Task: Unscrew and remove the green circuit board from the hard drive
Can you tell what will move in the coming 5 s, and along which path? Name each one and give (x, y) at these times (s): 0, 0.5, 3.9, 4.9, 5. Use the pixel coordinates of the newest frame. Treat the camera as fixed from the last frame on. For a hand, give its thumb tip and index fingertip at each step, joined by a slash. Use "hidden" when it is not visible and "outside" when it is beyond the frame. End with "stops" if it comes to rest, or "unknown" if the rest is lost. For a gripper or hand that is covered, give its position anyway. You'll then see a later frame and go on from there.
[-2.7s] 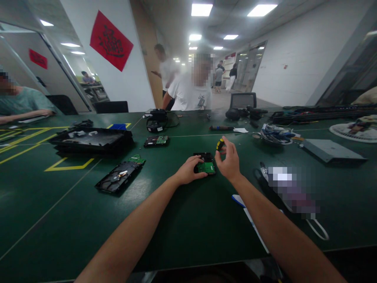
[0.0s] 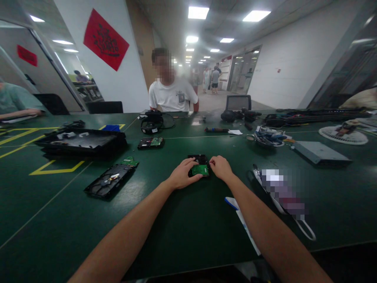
black hard drive with green circuit board: (199, 166) (198, 167) (192, 175) stops
left hand: (201, 176)/(199, 164) (198, 171)/(194, 159) (189, 171)/(185, 163) (198, 189)/(190, 164) (197, 193)/(191, 164)
right hand: (211, 162)/(210, 163) (212, 164)/(211, 165) (208, 151)/(211, 153) (208, 165)/(209, 166) (209, 166)/(209, 167)

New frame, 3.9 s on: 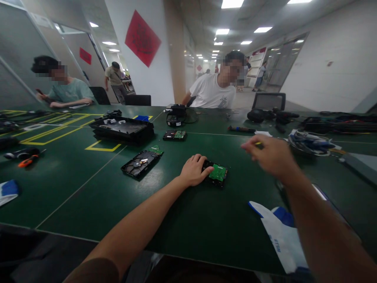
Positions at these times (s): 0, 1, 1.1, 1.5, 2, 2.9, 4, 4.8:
yellow and black screwdriver: (258, 145) hidden hidden hidden (234, 170) (235, 169) (244, 172) (242, 152)
left hand: (213, 168)/(208, 160) (222, 187)/(214, 161) (220, 191)/(215, 161) (222, 196)/(215, 167) (219, 192)/(213, 167) (219, 192)/(213, 167) (216, 183)/(209, 160) (218, 189)/(214, 164)
right hand: (237, 150)/(239, 153) (232, 166)/(232, 167) (233, 166)/(232, 167) (232, 167)/(231, 168) (228, 169)/(228, 171) (228, 169)/(228, 171) (241, 161)/(243, 153) (239, 155)/(245, 141)

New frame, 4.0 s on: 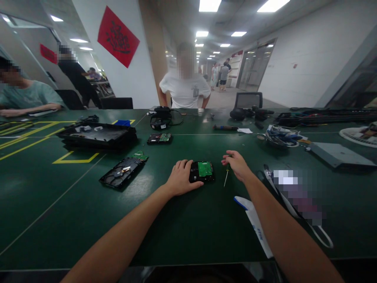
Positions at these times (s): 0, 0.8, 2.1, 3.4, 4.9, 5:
yellow and black screwdriver: (228, 167) (224, 149) (231, 149) (219, 141) (192, 170) (193, 171)
left hand: (202, 182)/(194, 160) (204, 188)/(199, 163) (192, 152)/(192, 151) (209, 186)/(193, 169) (191, 187)/(191, 174) (192, 188)/(192, 174)
right hand: (225, 158)/(226, 150) (221, 153)/(226, 138) (228, 151)/(234, 137) (215, 140)/(222, 137) (198, 166)/(202, 160) (198, 167)/(202, 160)

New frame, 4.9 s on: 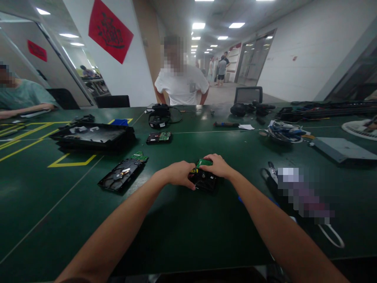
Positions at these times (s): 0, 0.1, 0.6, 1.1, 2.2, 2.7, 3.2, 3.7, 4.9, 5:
yellow and black screwdriver: (195, 171) (195, 171) (197, 174) (198, 174) (200, 174) (199, 175) (203, 176) (189, 139) (195, 140) (196, 140)
left hand: (194, 189)/(194, 175) (195, 189)/(194, 175) (199, 190)/(196, 176) (199, 191)/(196, 177) (203, 192)/(200, 178) (204, 192)/(200, 178) (208, 193)/(204, 181) (201, 139)/(192, 145) (201, 142)/(201, 133) (201, 142)/(201, 133)

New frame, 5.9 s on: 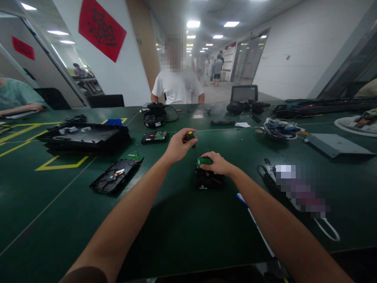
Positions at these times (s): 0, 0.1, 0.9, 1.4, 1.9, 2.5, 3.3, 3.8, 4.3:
yellow and black screwdriver: (192, 139) (192, 139) (193, 139) (193, 139) (193, 140) (193, 140) (193, 140) (198, 144) (196, 143)
left hand: (197, 140)/(196, 131) (197, 140)/(196, 131) (197, 141)/(197, 132) (198, 141)/(198, 132) (198, 141)/(198, 132) (197, 141)/(197, 132) (199, 142)/(201, 134) (206, 131)/(204, 140) (202, 133)/(200, 137)

